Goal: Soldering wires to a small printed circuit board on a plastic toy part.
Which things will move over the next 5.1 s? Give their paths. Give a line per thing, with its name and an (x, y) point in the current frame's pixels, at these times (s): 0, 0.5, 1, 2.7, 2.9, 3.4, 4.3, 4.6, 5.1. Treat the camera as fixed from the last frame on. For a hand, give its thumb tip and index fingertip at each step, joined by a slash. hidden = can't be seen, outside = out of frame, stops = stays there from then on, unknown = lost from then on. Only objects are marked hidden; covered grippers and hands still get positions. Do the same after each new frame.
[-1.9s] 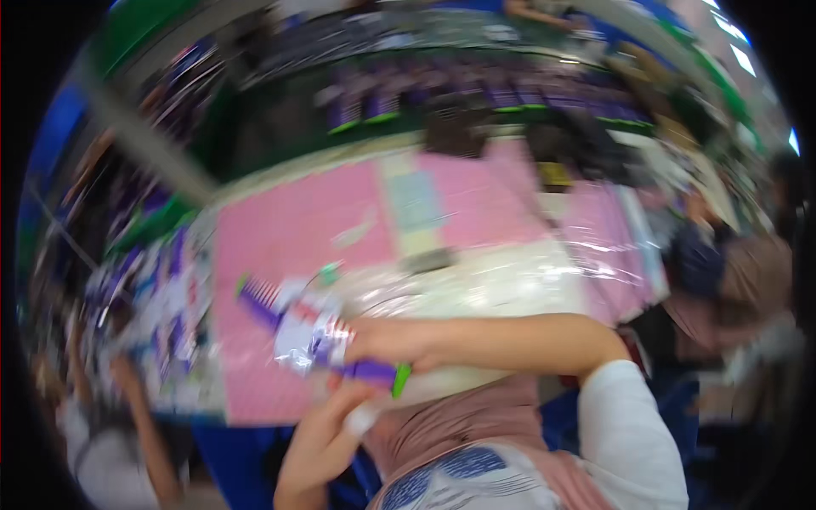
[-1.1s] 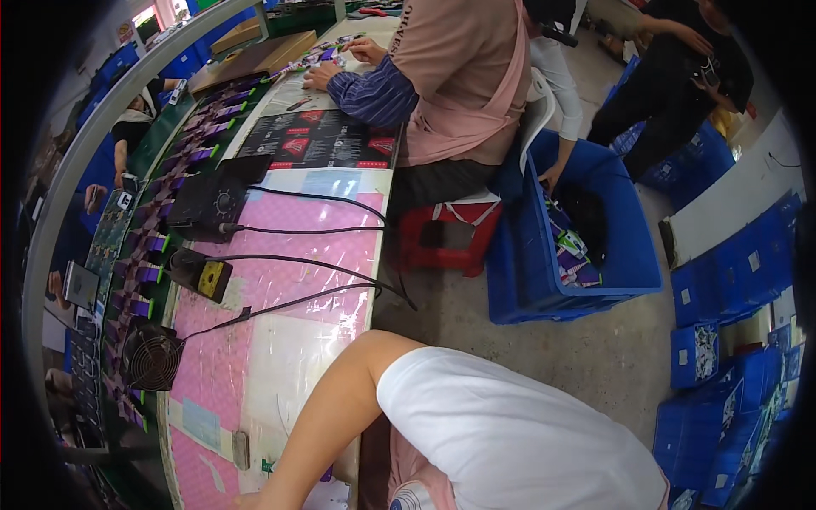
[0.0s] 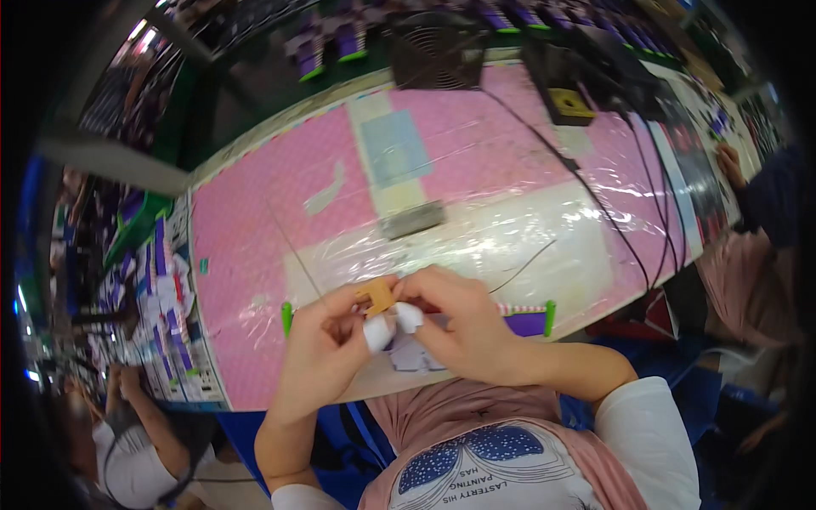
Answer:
small green circuit board: (379, 296) (394, 293) (415, 311) (421, 310) (431, 301) (430, 285) (393, 268) (402, 268) (410, 270)
thin silver solder wire: (310, 280) (314, 297) (310, 318) (341, 304) (287, 324) hidden hidden (330, 261) (354, 270)
left hand: (390, 322)/(388, 283) (359, 299)/(351, 287) (362, 319)/(347, 308) (376, 324)/(364, 310) (389, 330)/(375, 318) (381, 320)/(375, 298) (382, 267)/(373, 264) (381, 276)/(373, 271) (389, 286)/(381, 276)
right hand: (403, 316)/(396, 300) (406, 305)/(402, 293) (393, 316)/(395, 311) (396, 314)/(395, 303) (403, 308)/(402, 299) (411, 305)/(411, 296) (462, 278)/(460, 262) (416, 277)/(417, 272) (417, 275)/(415, 262)

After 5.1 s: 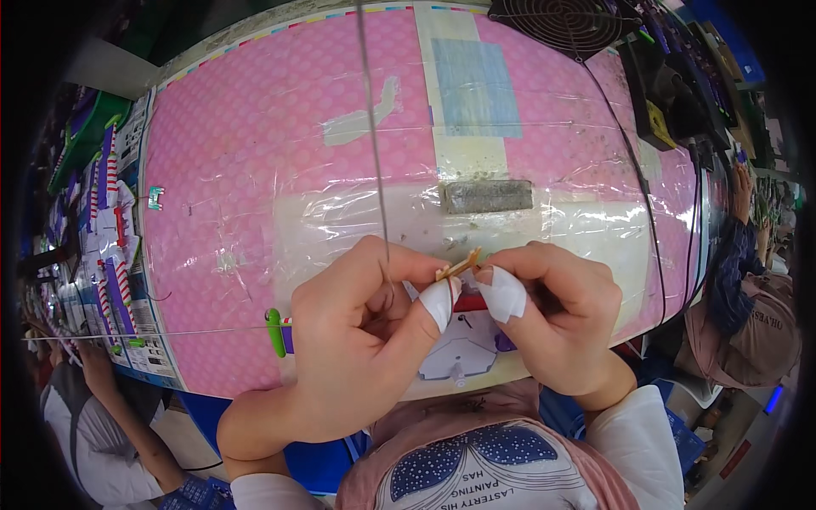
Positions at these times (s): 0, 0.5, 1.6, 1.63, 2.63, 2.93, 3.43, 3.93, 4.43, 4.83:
small green circuit board: (459, 265) (471, 271) (478, 207) (479, 210) (481, 206) (481, 206) (481, 206) (481, 206) (481, 206) (375, 30)
black soldering iron: (682, 112) (682, 112) (682, 112) (682, 112) (584, 229) (581, 228) (580, 225) (579, 232) (740, 160) (691, 115)
thin silver solder wire: (385, 255) (427, 263) (338, 269) (337, 267) (236, 325) (240, 323) (242, 324) (242, 327) (306, 222) hidden
left hand: (440, 294)/(428, 274) (441, 299)/(439, 274) (463, 256)/(458, 217) (465, 257)/(460, 216) (385, 321)/(377, 310) (386, 318)/(378, 307) (389, 317)/(381, 306) (390, 322)/(382, 312) (306, 252)/(297, 248) (433, 218)/(457, 180)
right hand: (485, 286)/(485, 266) (481, 293)/(485, 272) (477, 172)/(487, 156) (480, 173)/(491, 158) (624, 216)/(599, 224) (621, 213)/(597, 225) (623, 214)/(598, 226) (619, 214)/(595, 229) (746, 152)/(731, 164) (584, 207)/(571, 189)

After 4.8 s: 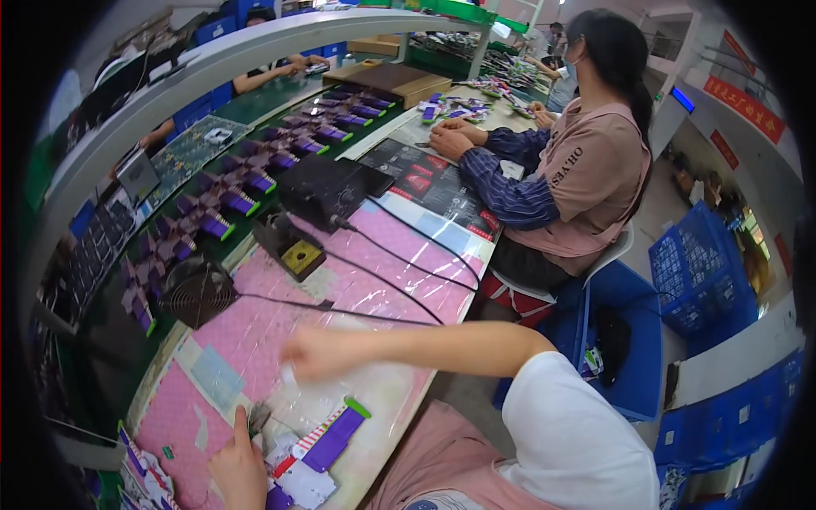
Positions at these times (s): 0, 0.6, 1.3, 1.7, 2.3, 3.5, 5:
purple and white toy wing assembly: (296, 469) (111, 373) (110, 318) stops
purple and white toy wing assembly: (148, 477) (148, 477) (153, 508) (217, 474) (292, 478) (311, 489) (311, 489)
small green circuit board: (160, 404) (87, 357) hidden hidden hidden hidden hidden
small green circuit board: (168, 451) (168, 451) (168, 451) (168, 451) (168, 451) (274, 469) (274, 489)
thin silver solder wire: hidden hidden hidden hidden hidden (227, 504) outside
left hand: (248, 453)/(235, 432) outside outside outside/(209, 489) outside (270, 503)/(251, 472) (264, 507)/(248, 503)
right hand: (288, 376)/(285, 369) (142, 388)/(142, 393) outside (225, 482)/(235, 480) outside/(228, 508) (270, 487)/(264, 481) (273, 499)/(269, 492)

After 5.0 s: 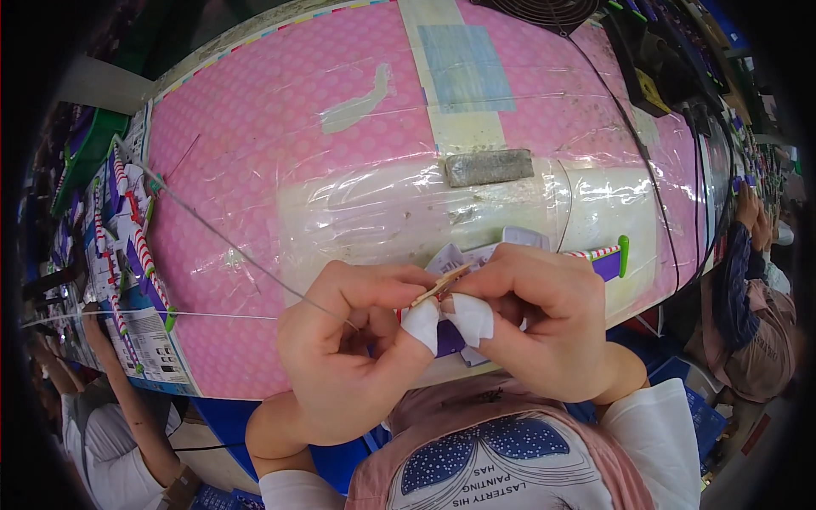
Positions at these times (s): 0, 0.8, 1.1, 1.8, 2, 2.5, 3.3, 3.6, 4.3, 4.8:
small green circuit board: (440, 284) (455, 282) (466, 285) (470, 267) (463, 256) (487, 242) (454, 242) (464, 244) (471, 252) (502, 253)
thin silver solder wire: (319, 309) (329, 304) (393, 281) (438, 224) (286, 324) (292, 319) (396, 220) (394, 220) (404, 231) (547, 319)
left hand: (427, 317)/(407, 295) (428, 318)/(417, 303) (445, 326)/(434, 313) (435, 304)/(444, 270) (437, 311)/(467, 283) (477, 260)/(465, 250) (443, 265)/(432, 246) (448, 272)/(442, 254) (449, 287)/(441, 263) (474, 298)/(494, 266)
right hand: (459, 315)/(461, 299) (467, 310)/(472, 291) (477, 306)/(477, 287) (490, 282)/(484, 270) (500, 259)/(485, 284) (536, 248)/(536, 229) (499, 272)/(501, 248) (496, 271)/(503, 247) (492, 273)/(496, 249) (516, 262)/(504, 262)

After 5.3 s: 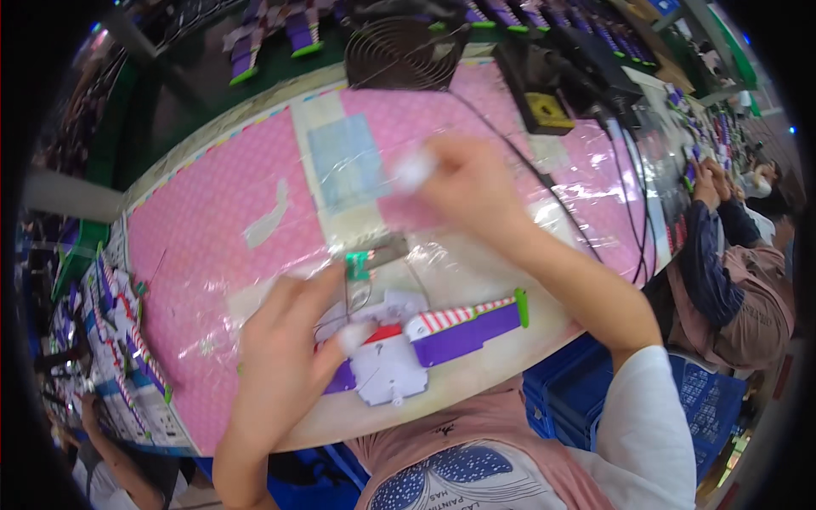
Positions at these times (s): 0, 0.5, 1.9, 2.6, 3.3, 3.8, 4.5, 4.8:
black soldering iron: (576, 87) (507, 223) (489, 251) (514, 234) (510, 236) (515, 233) (594, 22) (603, 23)
thin silver solder wire: (302, 383) (215, 375) (321, 333) (315, 335) (293, 327) (289, 331) (264, 308) (269, 309)
left hand: (347, 320)/(330, 281) (308, 360)/(301, 355) (311, 364)/(299, 364) (302, 364)/(290, 359) (280, 355)/(270, 352) (284, 353)/(269, 348) (252, 334)/(246, 347) (255, 335)/(247, 348)
right hand: (430, 166)/(442, 170) (556, 200)/(521, 201) (515, 223)/(516, 246) (547, 212)/(535, 228) (535, 209)/(528, 229) (549, 206)/(528, 209) (593, 5)/(605, 27) (601, 7)/(613, 25)

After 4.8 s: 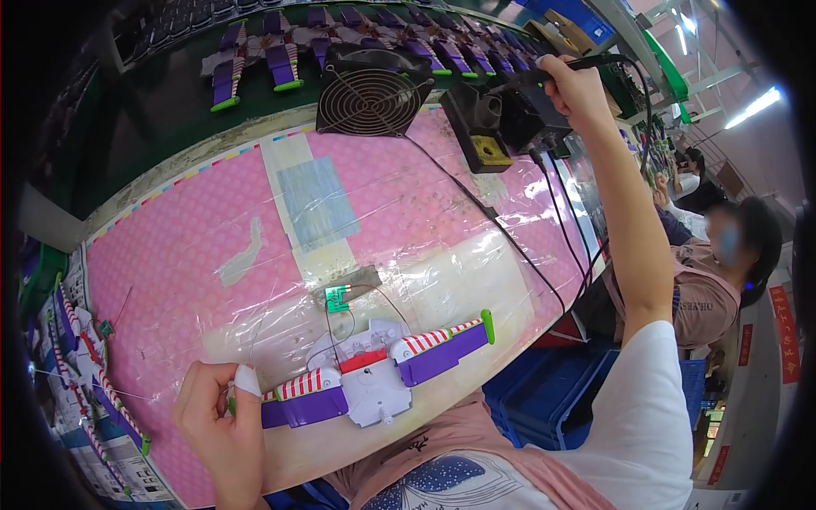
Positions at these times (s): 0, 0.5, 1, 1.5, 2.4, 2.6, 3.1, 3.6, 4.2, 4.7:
purple and white toy wing assembly: (370, 375) (370, 375) (370, 375) (370, 375) (203, 70) (194, 75) (264, 31) stops
purple and white toy wing assembly: (88, 353) (88, 353) (88, 353) (88, 353) (88, 353) (88, 353) (208, 373) (347, 370) (430, 351) (430, 351)
black soldering iron: (542, 73) (547, 77) (533, 112) (521, 131) stops
thin silver solder wire: (255, 344) (252, 342) (244, 344) (172, 312) (139, 441) hidden hidden hidden hidden hidden
left hand: (244, 371)/(236, 385) (241, 369)/(235, 385) (231, 365)/(228, 382) (190, 346)/(196, 359) (151, 476)/(145, 454) (134, 461)/(137, 451) (262, 503)/(264, 458) (218, 424)/(211, 401) (289, 362)/(269, 354) (301, 391)/(294, 377)
right hand: (541, 58)/(550, 74) (539, 67)/(544, 81) (525, 113)/(521, 102) (465, 239)/(453, 227) (197, 105)/(192, 107) (181, 109)/(179, 115) (297, 344)/(277, 337) (256, 371)/(264, 363) (343, 479)/(332, 467) (331, 413)/(317, 396)

